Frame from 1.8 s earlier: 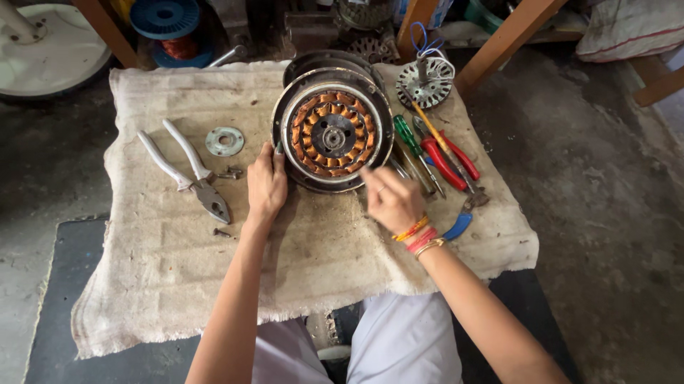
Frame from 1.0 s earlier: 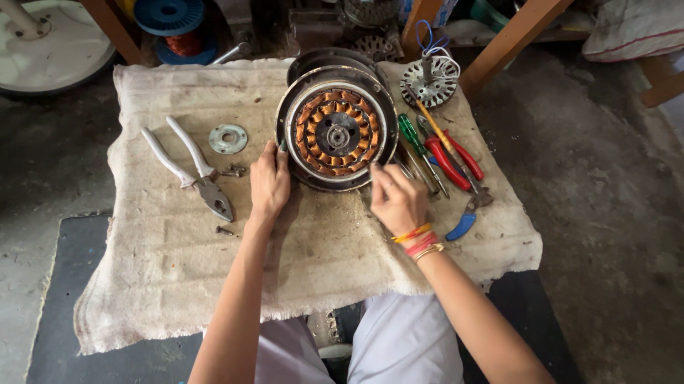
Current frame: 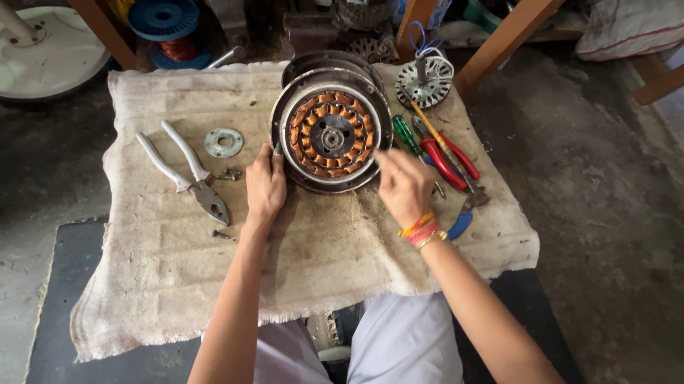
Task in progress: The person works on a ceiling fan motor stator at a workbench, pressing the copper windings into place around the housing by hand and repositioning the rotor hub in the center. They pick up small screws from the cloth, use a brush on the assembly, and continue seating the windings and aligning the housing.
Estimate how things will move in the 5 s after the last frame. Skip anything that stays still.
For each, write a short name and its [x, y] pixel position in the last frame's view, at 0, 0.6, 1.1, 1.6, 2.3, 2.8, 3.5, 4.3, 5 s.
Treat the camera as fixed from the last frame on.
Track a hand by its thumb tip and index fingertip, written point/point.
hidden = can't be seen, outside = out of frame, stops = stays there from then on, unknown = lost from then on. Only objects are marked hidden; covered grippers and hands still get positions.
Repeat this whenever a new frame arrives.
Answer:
left hand: [277, 152]/[277, 146] [277, 152]/[277, 145] [276, 152]/[277, 144] [276, 152]/[276, 143] [276, 151]/[275, 146] [277, 151]/[276, 147] [276, 152]/[277, 145] [276, 151]/[276, 145] [266, 115]/[272, 105]
right hand: [382, 163]/[373, 158] [385, 163]/[376, 154] [379, 166]/[371, 159] [386, 165]/[379, 156] [410, 159]/[410, 150] [359, 177]/[367, 137] [354, 179]/[377, 136] [389, 172]/[395, 150] [445, 165]/[448, 148]

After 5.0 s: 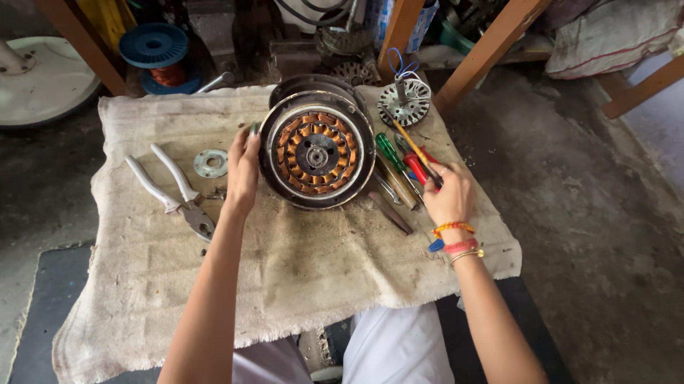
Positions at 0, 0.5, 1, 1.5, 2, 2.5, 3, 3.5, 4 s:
fan motor housing with copper-wound stator: [317, 151] [311, 150] [327, 156] [325, 155] [324, 155] [320, 153] [330, 155] [344, 150] [344, 149]
yellow-handled paintbrush: [424, 162] [432, 87] [441, 84] [412, 88] [432, 132] [370, 129] [375, 76] [455, 117] [446, 91]
left hand: [255, 136]/[260, 126] [256, 144]/[268, 138] [268, 151]/[273, 152] [266, 152]/[272, 152] [265, 151]/[271, 153] [262, 155]/[269, 155] [270, 154]/[281, 154] [307, 161]/[302, 139] [304, 159]/[299, 137]
right hand: [431, 180]/[432, 163] [431, 123]/[438, 111] [399, 101]/[400, 99] [401, 118]/[397, 114] [400, 125]/[397, 121] [372, 138]/[373, 141] [375, 88]/[374, 82] [409, 102]/[397, 115] [403, 104]/[393, 129]

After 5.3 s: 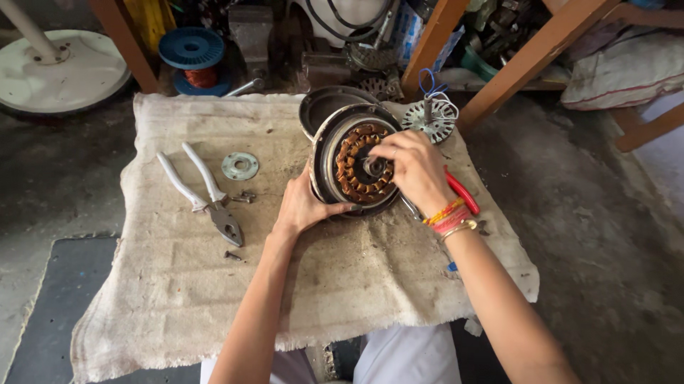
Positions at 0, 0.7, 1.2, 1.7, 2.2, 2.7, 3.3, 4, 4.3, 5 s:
fan motor housing with copper-wound stator: [359, 161] [358, 161] [352, 163] [347, 164] [346, 165] [347, 166] [345, 164] [343, 163] [340, 165] [336, 164]
small grey scraper strip: hidden hidden [368, 158] [362, 162] [352, 155] [361, 164] [357, 159] [356, 160] [347, 155] [346, 157]
left hand: [351, 206]/[325, 150] [354, 204]/[314, 141] [362, 177]/[311, 108] [342, 178]/[298, 118] [342, 178]/[300, 117] [341, 180]/[299, 119] [339, 175]/[297, 116] [338, 175]/[295, 117] [337, 179]/[285, 121] [335, 188]/[332, 160]
right hand: [403, 156]/[374, 153] [398, 160]/[373, 149] [384, 171]/[373, 152] [377, 173]/[363, 153] [374, 175]/[360, 158] [377, 174]/[363, 158] [373, 179]/[362, 162] [371, 174]/[358, 157] [364, 177]/[352, 159] [362, 183]/[351, 160]

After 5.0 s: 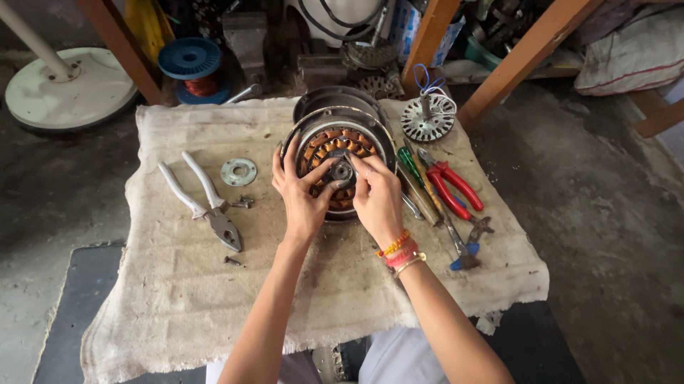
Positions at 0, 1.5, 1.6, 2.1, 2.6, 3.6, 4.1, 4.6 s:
small grey scraper strip: [348, 157] [354, 162] [355, 167] [351, 166] [353, 166] [352, 172] [348, 158] [355, 180]

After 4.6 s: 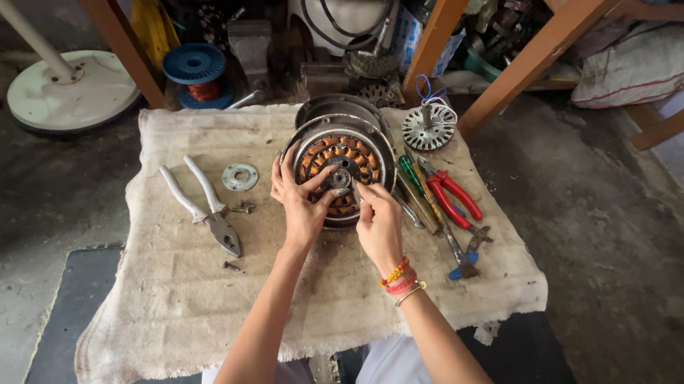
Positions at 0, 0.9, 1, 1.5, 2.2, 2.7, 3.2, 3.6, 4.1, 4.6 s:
small grey scraper strip: [355, 187] [347, 163] [353, 172] [354, 173] [353, 170] [353, 170] [354, 171] [360, 166] [353, 176] [346, 159]
right hand: [368, 193]/[356, 172] [364, 185]/[353, 164] [367, 187]/[356, 167] [367, 184]/[357, 166] [368, 186]/[357, 164] [368, 185]/[355, 163] [366, 185]/[356, 168] [372, 186]/[364, 164] [364, 191]/[355, 167] [362, 179]/[352, 160]

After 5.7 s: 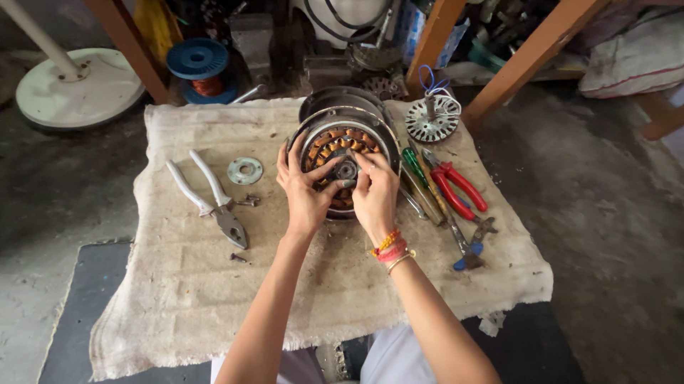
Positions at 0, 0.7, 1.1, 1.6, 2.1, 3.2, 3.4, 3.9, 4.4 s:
small grey scraper strip: [351, 155] [350, 155] [351, 155] [357, 169] [353, 162] [356, 180] [350, 156] [357, 171] [352, 156]

